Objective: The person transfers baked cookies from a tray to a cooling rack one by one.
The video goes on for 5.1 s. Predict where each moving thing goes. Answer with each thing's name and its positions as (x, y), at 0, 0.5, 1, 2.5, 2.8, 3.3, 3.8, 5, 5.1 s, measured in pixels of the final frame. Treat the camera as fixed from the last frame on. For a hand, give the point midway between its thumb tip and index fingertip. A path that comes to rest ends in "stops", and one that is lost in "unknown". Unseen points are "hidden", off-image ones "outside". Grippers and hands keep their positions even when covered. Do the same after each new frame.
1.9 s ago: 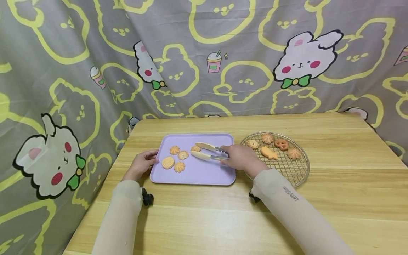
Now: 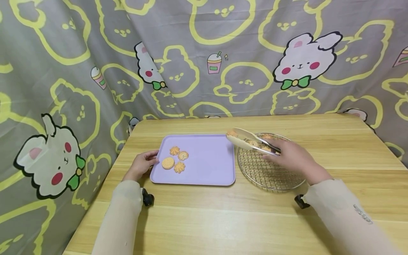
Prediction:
metal tongs with cream tips: (254, 142) (264, 148) (268, 156) (267, 153) (261, 150) (245, 149) (229, 153) (207, 164) (205, 165)
swirl cookie: (232, 133) (241, 140) (245, 149) (246, 153) stops
right hand: (265, 147) (276, 154) (281, 162) (278, 160) (272, 156) (255, 155) (239, 157) (215, 168) (213, 169)

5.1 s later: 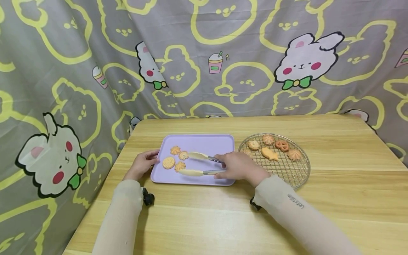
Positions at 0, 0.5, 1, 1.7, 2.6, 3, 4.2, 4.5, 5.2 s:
metal tongs with cream tips: (205, 165) (200, 168) (196, 168) (195, 167) (196, 164) (204, 160) (242, 146) (251, 146) (271, 150)
ridged flower-shaped cookie: (180, 166) (180, 166) (180, 166) (180, 166) (181, 164) (188, 158) (223, 141) (230, 140) (249, 144)
right hand: (214, 168) (209, 170) (204, 170) (203, 169) (205, 167) (213, 163) (251, 152) (261, 150) (283, 155)

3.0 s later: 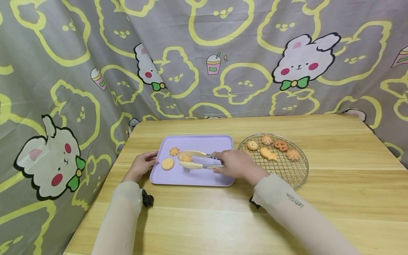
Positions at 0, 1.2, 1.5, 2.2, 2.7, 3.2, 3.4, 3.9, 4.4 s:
metal tongs with cream tips: (203, 161) (241, 146) (250, 146) (270, 150) (280, 156) (284, 164) (283, 164) stops
ridged flower-shaped cookie: (187, 159) (221, 142) (229, 140) (247, 144) (256, 151) (258, 160) stops
right hand: (212, 164) (250, 152) (260, 150) (281, 155) (292, 162) (295, 168) (295, 169) (294, 171) (292, 171)

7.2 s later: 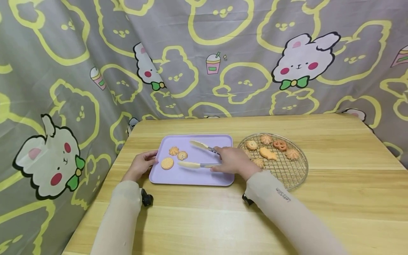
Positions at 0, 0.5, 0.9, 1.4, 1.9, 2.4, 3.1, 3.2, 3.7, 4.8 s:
metal tongs with cream tips: (203, 157) (200, 158) (197, 158) (197, 158) (198, 158) (203, 153) (220, 147) (224, 146) (240, 143) (280, 144)
scalloped ring cookie: (182, 155) (182, 155) (182, 155) (182, 155) (183, 155) (186, 150) (201, 142) (204, 141) (219, 136) (256, 136)
right hand: (212, 159) (208, 160) (206, 161) (205, 161) (206, 160) (211, 157) (230, 152) (234, 150) (248, 148) (292, 150)

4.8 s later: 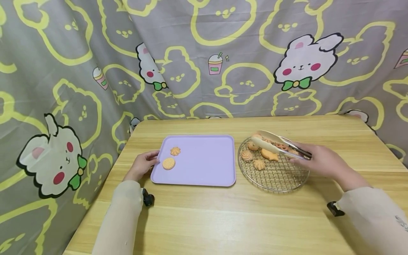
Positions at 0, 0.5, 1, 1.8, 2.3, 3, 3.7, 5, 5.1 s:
metal tongs with cream tips: (282, 145) (293, 153) (302, 164) (309, 170) (309, 172) (301, 165) (276, 159) (228, 158) (225, 160)
scalloped ring cookie: (258, 137) (265, 145) (271, 158) (277, 166) stops
right hand: (294, 151) (307, 160) (316, 171) (324, 176) (325, 177) (313, 170) (286, 162) (237, 160) (234, 161)

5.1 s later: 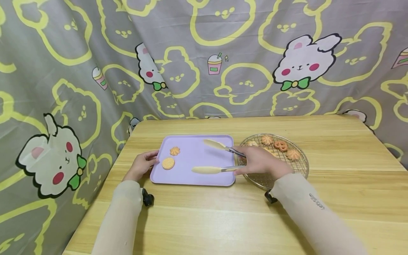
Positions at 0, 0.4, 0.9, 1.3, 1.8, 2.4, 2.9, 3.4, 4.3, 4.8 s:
metal tongs with cream tips: (224, 159) (211, 163) (201, 163) (195, 165) (188, 165) (183, 166) (183, 165) (186, 163) (202, 158) (215, 157)
plain round cookie: (168, 164) (168, 164) (168, 164) (168, 164) (168, 164) (168, 164) (168, 164) (170, 161) (185, 156) (196, 154)
right hand: (233, 161) (220, 165) (209, 166) (203, 167) (197, 167) (192, 167) (191, 167) (194, 165) (211, 162) (225, 160)

